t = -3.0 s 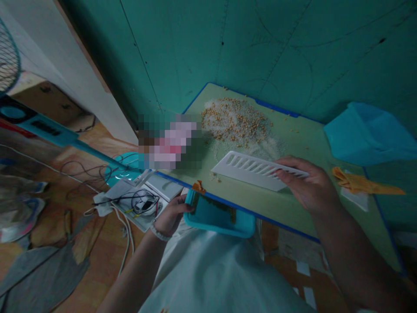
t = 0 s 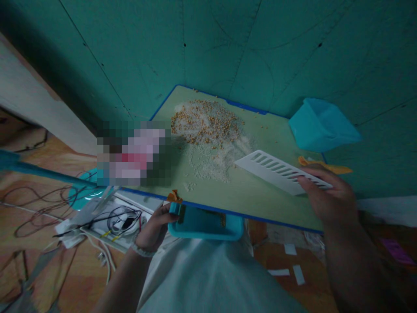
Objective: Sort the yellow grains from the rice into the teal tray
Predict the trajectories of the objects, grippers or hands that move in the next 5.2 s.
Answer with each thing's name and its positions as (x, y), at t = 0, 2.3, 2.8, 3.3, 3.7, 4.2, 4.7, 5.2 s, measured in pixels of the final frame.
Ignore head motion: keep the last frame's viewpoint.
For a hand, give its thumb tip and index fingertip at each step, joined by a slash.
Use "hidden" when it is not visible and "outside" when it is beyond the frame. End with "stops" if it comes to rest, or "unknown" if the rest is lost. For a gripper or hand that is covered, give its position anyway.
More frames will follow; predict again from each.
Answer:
white slotted plastic scraper: (279, 172) hidden (241, 142) (246, 136) (257, 141) (249, 147) (234, 147) (232, 152)
left hand: (179, 218)/(182, 213) (187, 221)/(191, 212) stops

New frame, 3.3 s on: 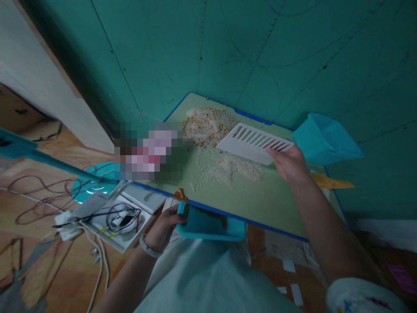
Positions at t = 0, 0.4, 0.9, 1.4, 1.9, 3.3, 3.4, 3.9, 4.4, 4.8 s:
white slotted plastic scraper: (252, 143) (262, 149) (255, 154) (241, 153) (238, 157) (242, 167) (242, 166) (245, 170) (244, 176) (242, 184)
right hand: (265, 150)/(269, 144) (274, 152)/(283, 144) (269, 157)/(275, 149) (257, 153)/(261, 145) (254, 157)/(258, 150) (259, 165)/(263, 157) (261, 166)/(264, 159) (262, 173)/(265, 165) (261, 179)/(263, 174) (261, 185)/(262, 178)

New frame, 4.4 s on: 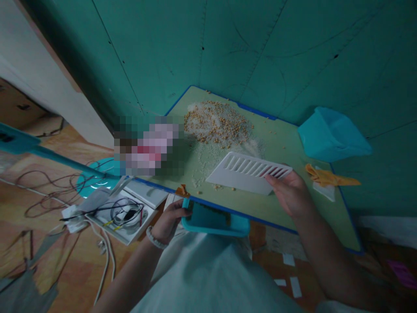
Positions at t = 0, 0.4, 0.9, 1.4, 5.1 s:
white slotted plastic scraper: (247, 172) (245, 179) (245, 190) (246, 187) (256, 144)
right hand: (265, 175)/(267, 169) (264, 181)/(266, 174) (265, 193)/(265, 188) (267, 191)/(268, 187) (268, 143)/(265, 142)

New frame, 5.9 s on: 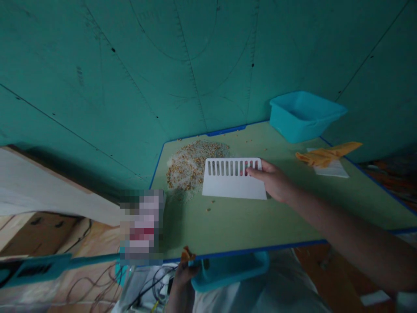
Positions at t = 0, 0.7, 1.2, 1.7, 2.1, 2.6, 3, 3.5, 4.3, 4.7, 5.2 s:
white slotted plastic scraper: (234, 178) (225, 198) (226, 217) (228, 225) (233, 212) (252, 190) (253, 168) (247, 160) (250, 161) (250, 156) (230, 174)
teal plastic tray: (230, 270) (225, 271) (236, 274) (241, 273) (239, 271) stops
left hand: (197, 269)/(195, 260) (195, 269)/(194, 255) (204, 273)/(204, 257) (208, 274)/(209, 259) (207, 274)/(207, 259) (205, 272)/(206, 259) (205, 271)/(205, 261) (206, 271)/(205, 258) (205, 268)/(200, 262) (207, 269)/(207, 260) (208, 271)/(209, 259)
right hand: (246, 169)/(245, 167) (236, 191)/(235, 185) (241, 208)/(238, 203) (244, 216)/(241, 212) (243, 195)/(239, 193) (260, 169)/(259, 168) (266, 155)/(268, 156) (264, 153)/(262, 151) (267, 151)/(266, 144) (272, 148)/(276, 143) (253, 170)/(250, 168)

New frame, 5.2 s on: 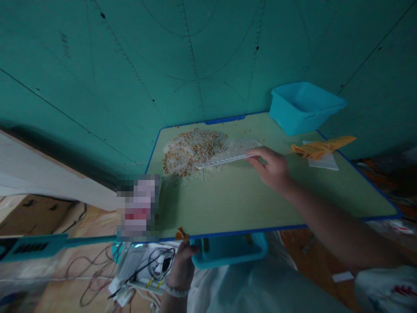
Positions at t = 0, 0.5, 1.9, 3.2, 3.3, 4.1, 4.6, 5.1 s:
white slotted plastic scraper: (225, 161) (220, 163) (214, 176) (206, 200) (205, 199) (203, 208) (210, 212) (210, 220)
teal plastic tray: (229, 249) (230, 249) (229, 247) (218, 250) (218, 251) (222, 249) (232, 250) (233, 250)
left hand: (200, 250)/(201, 240) (201, 248)/(202, 240) (201, 247)/(202, 238) (189, 250)/(191, 238) (189, 250)/(191, 239) (192, 248)/(193, 234) (200, 247)/(201, 231) (200, 246)/(198, 230)
right hand: (248, 158)/(246, 156) (244, 162)/(240, 161) (239, 173)/(236, 172) (233, 191)/(232, 190) (233, 191)/(233, 189) (231, 199)/(230, 196) (237, 195)/(234, 193) (236, 205)/(234, 201)

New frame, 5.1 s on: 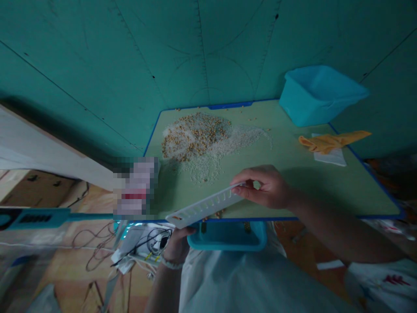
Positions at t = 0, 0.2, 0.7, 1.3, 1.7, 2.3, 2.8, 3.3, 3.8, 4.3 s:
white slotted plastic scraper: (206, 206) (207, 210) (215, 180) (312, 149) (303, 157) (282, 189) (260, 170) (231, 152) (231, 157) (232, 160)
teal plastic tray: (227, 236) (227, 235) (229, 236) (230, 233) (263, 236) (281, 240) (241, 233) (208, 237) (211, 235) (213, 236)
left hand: (194, 230)/(194, 215) (193, 229)/(189, 217) (198, 231)/(199, 217) (202, 227)/(203, 213) (232, 227)/(232, 213) (245, 229)/(247, 210) (212, 230)/(212, 215) (182, 239)/(184, 231) (182, 235)/(184, 227) (183, 234)/(185, 228)
right hand: (234, 193)/(232, 189) (235, 195)/(232, 192) (251, 158)/(250, 158) (355, 140)/(354, 142) (346, 147)/(344, 149) (324, 183)/(319, 186) (302, 157)/(298, 158) (251, 132)/(253, 135) (251, 138)/(251, 139) (249, 139)/(251, 140)

